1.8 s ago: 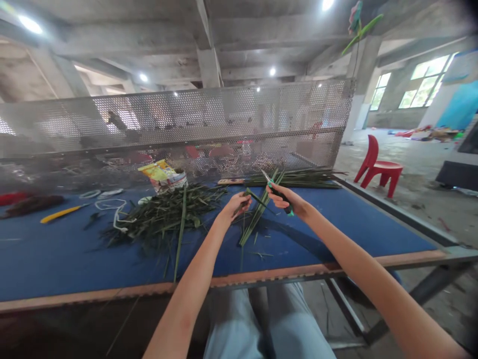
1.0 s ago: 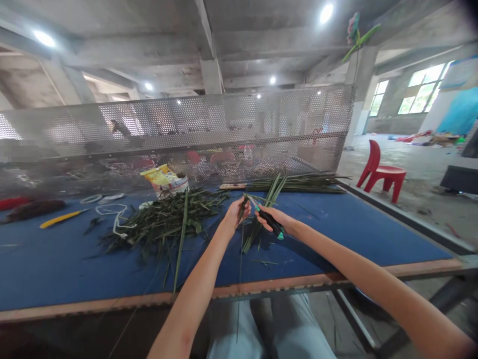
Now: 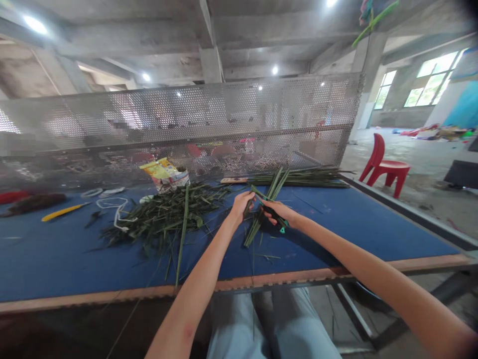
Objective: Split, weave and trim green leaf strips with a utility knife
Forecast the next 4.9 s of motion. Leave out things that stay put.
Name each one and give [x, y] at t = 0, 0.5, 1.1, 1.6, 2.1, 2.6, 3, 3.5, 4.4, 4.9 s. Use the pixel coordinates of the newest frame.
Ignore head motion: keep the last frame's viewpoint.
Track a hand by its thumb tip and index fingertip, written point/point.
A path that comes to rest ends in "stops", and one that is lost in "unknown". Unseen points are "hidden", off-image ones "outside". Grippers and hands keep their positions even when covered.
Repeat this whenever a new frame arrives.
right hand: [261, 200]/[263, 211] [264, 202]/[268, 212] stops

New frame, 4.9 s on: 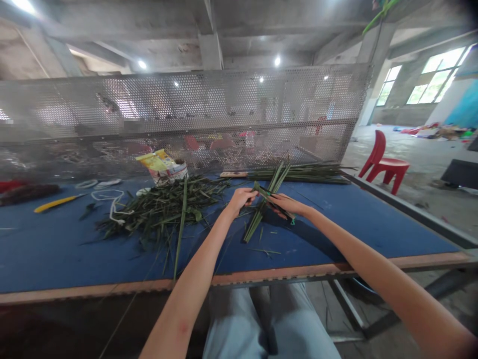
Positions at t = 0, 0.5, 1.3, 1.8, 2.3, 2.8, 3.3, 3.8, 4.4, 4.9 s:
right hand: [265, 197]/[271, 205] [267, 200]/[272, 206] [267, 202]/[275, 208] [269, 203]/[277, 209] [267, 199]/[270, 207] [281, 182]/[278, 187] [265, 197]/[264, 196] [270, 188]/[273, 198] [269, 189]/[272, 194] [269, 189]/[273, 194]

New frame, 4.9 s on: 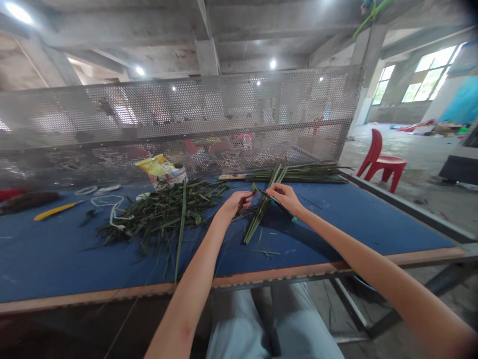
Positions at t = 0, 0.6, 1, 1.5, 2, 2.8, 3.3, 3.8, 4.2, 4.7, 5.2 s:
black and green scissors: [283, 209] [283, 209] [283, 209] [283, 209] hidden hidden hidden hidden hidden [281, 210] [277, 198]
woven green leaf strip: [254, 192] [259, 195] [260, 200] [263, 200] [253, 193] [265, 199] [263, 196] [271, 197] [263, 196] [246, 181] [240, 181]
left hand: [253, 193]/[256, 197] [261, 196]/[258, 201] [263, 194]/[260, 202] [264, 194]/[264, 204] [249, 185]/[251, 196] [268, 193]/[268, 206] [264, 191]/[261, 198] [269, 199]/[269, 195] [262, 192]/[262, 191] [240, 182]/[243, 185] [236, 183]/[239, 184]
right hand: [267, 190]/[270, 196] [265, 194]/[268, 198] [264, 195]/[269, 199] [267, 190]/[270, 200] [263, 193]/[268, 204] [265, 191]/[265, 201] [264, 189]/[264, 199] [264, 199]/[269, 201] [262, 197]/[264, 202] [269, 197]/[274, 200] [270, 200]/[274, 197]

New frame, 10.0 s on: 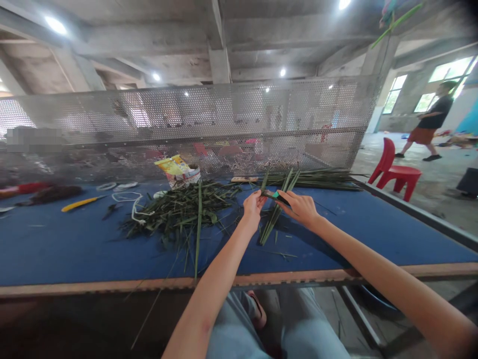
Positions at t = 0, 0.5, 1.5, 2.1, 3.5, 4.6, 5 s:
black and green scissors: [279, 197] [278, 199] [284, 211] stops
woven green leaf strip: [263, 189] [262, 188] [264, 196] [264, 193] [264, 189] [273, 193] [276, 190]
left hand: [261, 191]/[260, 191] [261, 189]/[261, 190] [264, 191]/[263, 194] [263, 189]/[264, 192] [263, 187]/[263, 186] [272, 189]/[269, 189] [276, 190]/[272, 191]
right hand: [278, 202]/[278, 191] [276, 203]/[277, 195] [271, 201]/[270, 208] [271, 199]/[271, 208] [273, 198]/[274, 200] [278, 196]/[277, 200] [281, 194]/[279, 195]

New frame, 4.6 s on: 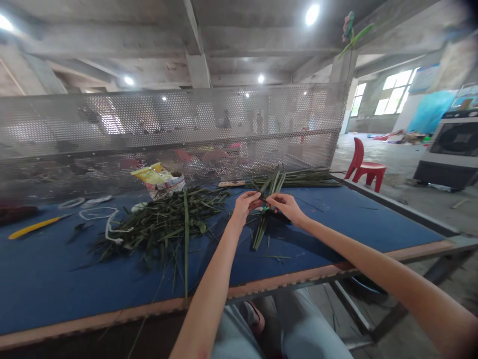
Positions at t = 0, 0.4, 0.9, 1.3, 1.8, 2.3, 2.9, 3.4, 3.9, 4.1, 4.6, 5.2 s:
left hand: [261, 193]/[258, 193] [265, 193]/[262, 194] [270, 194]/[265, 193] [272, 195]/[266, 194] [273, 197]/[266, 195] [269, 195]/[263, 193] [270, 196]/[266, 193] [273, 199]/[271, 200] [271, 200]/[267, 203] [271, 199]/[267, 202] [271, 201]/[269, 201] [270, 196]/[266, 196]
right hand: [268, 199]/[267, 204] [270, 197]/[268, 199] [272, 197]/[271, 199] [273, 198]/[273, 200] [274, 198]/[272, 200] [272, 199]/[271, 199] [273, 198]/[271, 197] [273, 196]/[273, 194] [273, 196]/[271, 197] [274, 194]/[272, 195] [275, 194]/[272, 195] [275, 201]/[268, 200]

